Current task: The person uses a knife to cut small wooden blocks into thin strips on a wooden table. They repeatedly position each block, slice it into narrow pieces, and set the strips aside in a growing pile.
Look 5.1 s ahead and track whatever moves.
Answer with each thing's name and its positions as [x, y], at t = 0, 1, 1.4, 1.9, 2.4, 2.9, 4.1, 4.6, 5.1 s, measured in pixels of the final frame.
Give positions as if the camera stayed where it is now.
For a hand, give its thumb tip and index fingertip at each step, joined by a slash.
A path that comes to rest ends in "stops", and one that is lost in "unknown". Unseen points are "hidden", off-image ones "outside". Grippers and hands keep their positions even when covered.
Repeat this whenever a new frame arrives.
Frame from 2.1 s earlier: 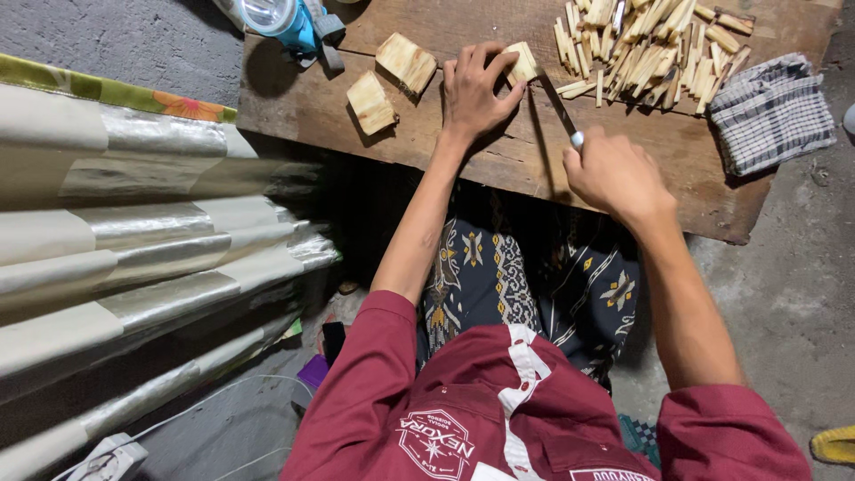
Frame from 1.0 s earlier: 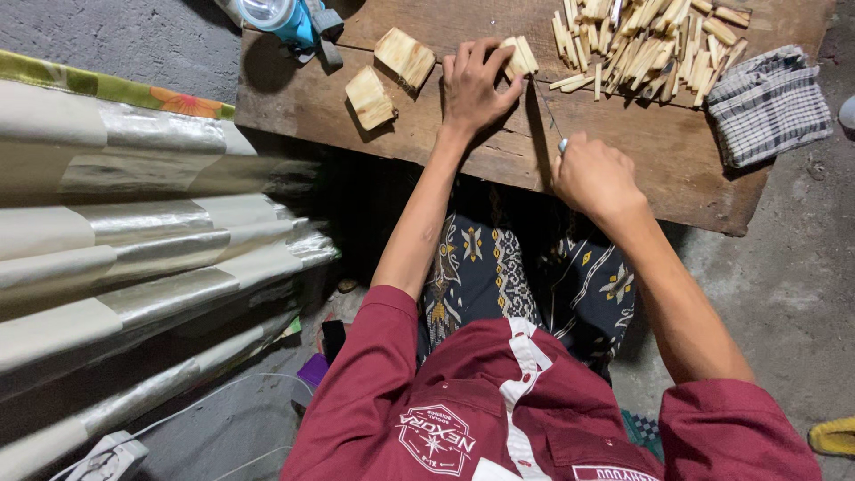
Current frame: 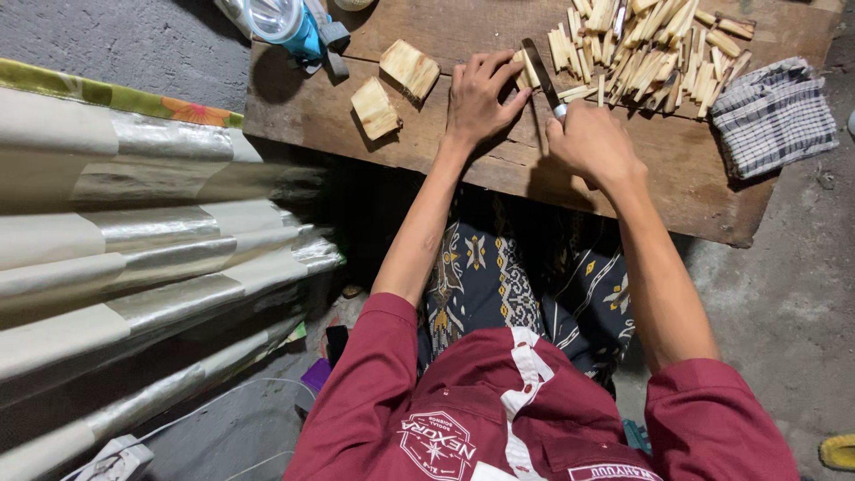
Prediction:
knife with pale blue handle: [544, 80] [549, 112] [561, 132] [562, 101] [539, 79] [547, 111] [546, 97] [536, 89] [546, 122]
right hand: [553, 121]/[572, 122] [553, 153]/[573, 151] [571, 173]/[592, 172] [566, 142]/[588, 143] [544, 121]/[564, 118] [552, 154]/[570, 151] [555, 141]/[576, 141] [546, 132]/[563, 129] [550, 163]/[576, 169]

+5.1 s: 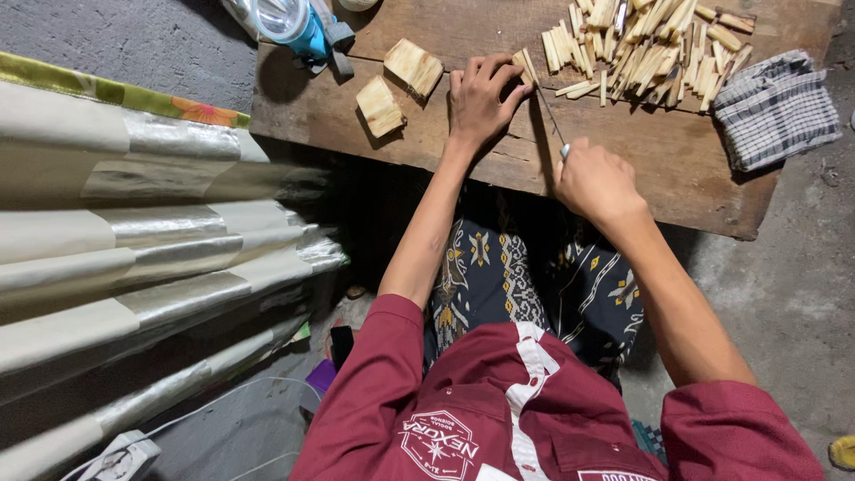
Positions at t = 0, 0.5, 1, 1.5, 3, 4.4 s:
knife with pale blue handle: [552, 118] [557, 119] [536, 82] [528, 71] [553, 133] [558, 108]
pale brown-streaked wooden block: [413, 65] [413, 65] [413, 65] [413, 65] [413, 65] [423, 50]
left hand: [529, 91]/[519, 70] [523, 82]/[510, 65] [518, 83]/[510, 61] [517, 81]/[510, 64] [519, 84]/[516, 54] [444, 68]/[438, 31]
right hand: [555, 158]/[582, 164] [572, 161]/[588, 167] [549, 124]/[567, 124] [539, 112]/[563, 106] [563, 184]/[582, 181] [561, 151]/[576, 154]

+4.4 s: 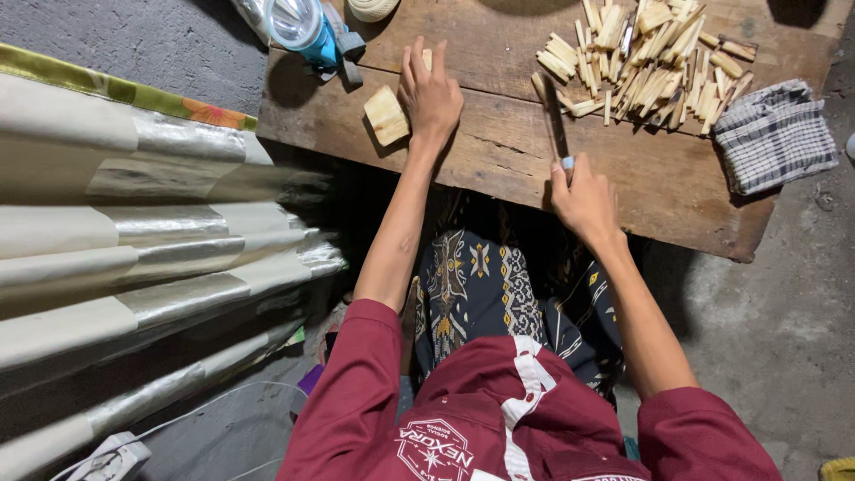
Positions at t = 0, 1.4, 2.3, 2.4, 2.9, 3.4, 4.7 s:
knife with pale blue handle: [556, 123] [546, 76] [552, 97] [553, 105] [572, 123] [557, 99] [560, 118]
pale brown-streaked wooden block: [425, 61] [527, 77] [529, 73] [530, 72] [524, 74] [520, 71] [531, 79]
left hand: [446, 80]/[441, 44] [530, 94]/[530, 64] [530, 92]/[530, 63] [530, 93]/[532, 61] [525, 86]/[512, 55] [526, 85]/[513, 55] [533, 94]/[525, 61]
right hand: [557, 165]/[572, 168] [549, 119]/[571, 116] [558, 138]/[574, 131] [559, 148]/[576, 141] [576, 166]/[601, 164] [564, 142]/[587, 143] [568, 157]/[587, 152]

